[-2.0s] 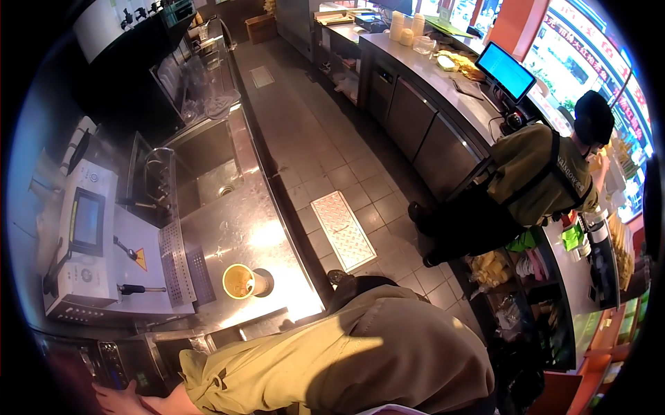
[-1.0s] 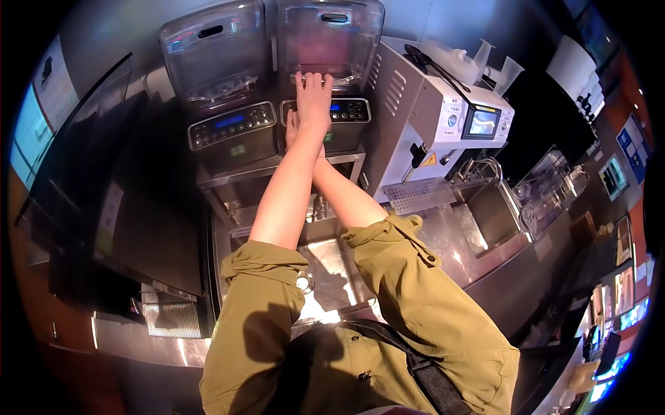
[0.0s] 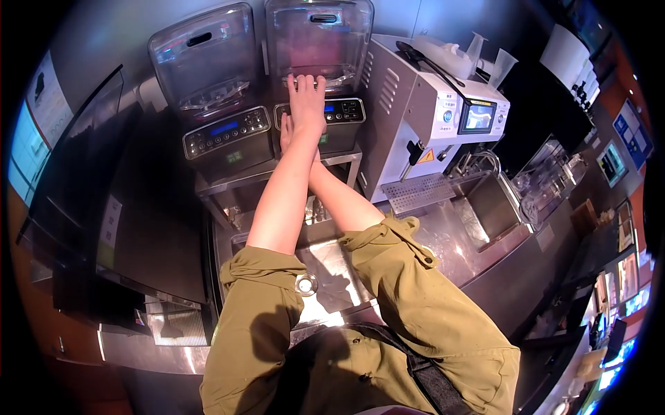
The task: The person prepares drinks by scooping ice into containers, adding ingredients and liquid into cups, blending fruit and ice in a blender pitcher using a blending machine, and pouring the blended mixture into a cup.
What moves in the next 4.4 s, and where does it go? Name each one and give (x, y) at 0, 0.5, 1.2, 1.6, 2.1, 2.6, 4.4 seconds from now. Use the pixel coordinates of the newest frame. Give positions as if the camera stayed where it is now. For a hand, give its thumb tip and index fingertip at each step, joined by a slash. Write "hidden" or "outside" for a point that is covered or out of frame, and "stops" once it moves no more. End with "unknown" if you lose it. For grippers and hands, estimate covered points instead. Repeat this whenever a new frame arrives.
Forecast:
clear blender pitcher: (315, 47) (315, 47) (315, 47) (315, 47) (315, 47) (315, 47) (329, 260)

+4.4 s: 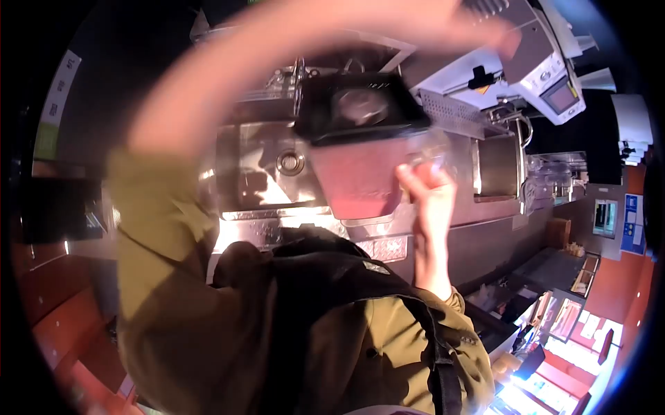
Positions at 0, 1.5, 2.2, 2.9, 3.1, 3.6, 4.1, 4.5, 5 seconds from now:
clear blender pitcher: (362, 161) (397, 193) (375, 178) (372, 179) (371, 179) (370, 180) (371, 176) stops
black pitcher lid: (361, 106) (305, 178) stops
left hand: (451, 44)/(421, 15) (347, 190)/(352, 156) (350, 179)/(350, 156) (352, 180)/(347, 157) (350, 181)/(343, 157) (352, 181)/(343, 155) (352, 175)/(344, 153) stops
right hand: (399, 167)/(413, 178) (412, 184)/(423, 181) (375, 162)/(391, 156) (382, 189)/(385, 166) (381, 190)/(384, 166) (376, 177)/(384, 156) (375, 172)/(383, 152) (375, 171)/(383, 149) (369, 165)/(383, 153)

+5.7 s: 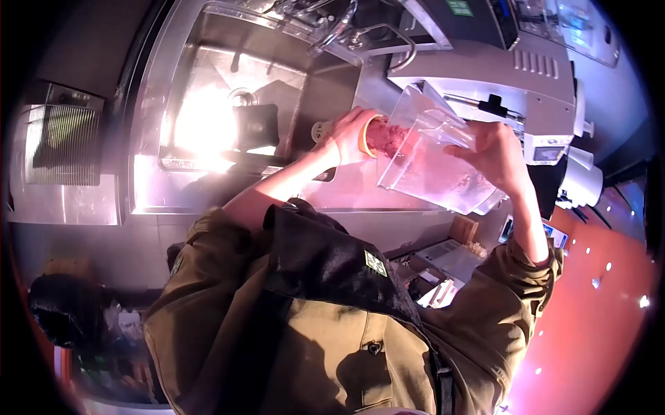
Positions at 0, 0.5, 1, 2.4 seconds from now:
clear blender pitcher: (442, 156) (474, 182) (468, 187) (468, 193)
paper cup with yellow interior: (350, 134) (381, 146) (384, 155) (383, 165)
left hand: (375, 155)/(379, 118) (407, 169)/(414, 130) (406, 173)/(412, 139) (397, 187)/(407, 153)
right hand: (451, 153)/(465, 140) (491, 182)/(506, 180) (485, 187)/(496, 184) (482, 196)/(492, 190)

